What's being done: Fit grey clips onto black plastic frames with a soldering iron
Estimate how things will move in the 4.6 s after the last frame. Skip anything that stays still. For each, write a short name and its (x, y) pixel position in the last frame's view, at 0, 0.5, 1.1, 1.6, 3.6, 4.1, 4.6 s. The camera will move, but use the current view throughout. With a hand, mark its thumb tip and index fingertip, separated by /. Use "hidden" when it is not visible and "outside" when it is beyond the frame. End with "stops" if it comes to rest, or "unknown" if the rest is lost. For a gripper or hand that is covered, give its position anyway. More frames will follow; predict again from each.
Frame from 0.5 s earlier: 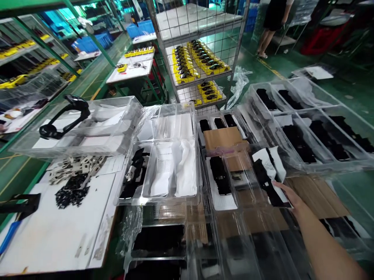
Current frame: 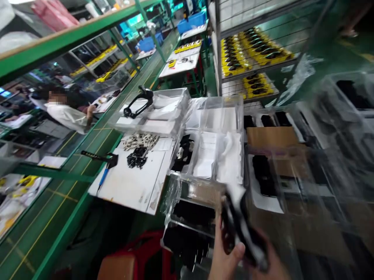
stack of black plastic frames: (243, 232) (184, 259) (169, 251) (200, 230) (191, 216) (192, 221) (189, 216)
printed white paper sheet: (240, 212) (168, 271) outside (197, 249) (178, 227) (172, 224) (158, 247)
left hand: (238, 248)/(224, 218) outside/(177, 274) (148, 279)/(153, 257) (178, 228)/(182, 226) (166, 219)/(170, 215) (155, 220)/(159, 217) (156, 225)/(160, 222)

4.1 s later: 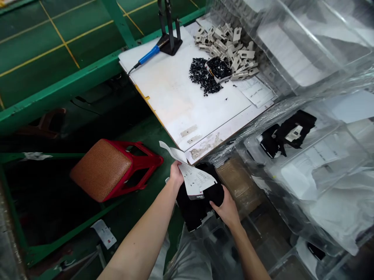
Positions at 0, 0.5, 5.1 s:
stack of black plastic frames: (213, 189) (210, 181) (231, 172)
printed white paper sheet: (192, 174) (171, 183) hidden
stack of black plastic frames: (316, 250) (316, 250) (323, 226)
white paper liner sheet: (307, 257) hidden (304, 247)
right hand: (213, 201)/(221, 184) (212, 197)/(221, 181) (321, 225)/(317, 225)

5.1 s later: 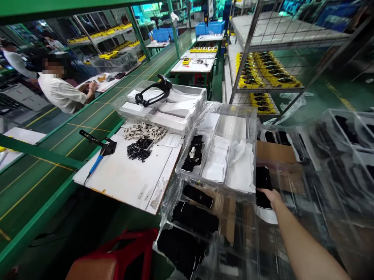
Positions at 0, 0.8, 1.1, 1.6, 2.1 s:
stack of black plastic frames: (264, 187) (303, 227) (232, 247) (196, 200) (220, 214)
white paper liner sheet: (266, 212) (272, 224) (217, 240) (202, 212) (212, 224)
right hand: (263, 187)/(265, 188) (293, 227)/(284, 216) (228, 254)/(225, 240) (196, 199)/(197, 198) (218, 219)/(218, 210)

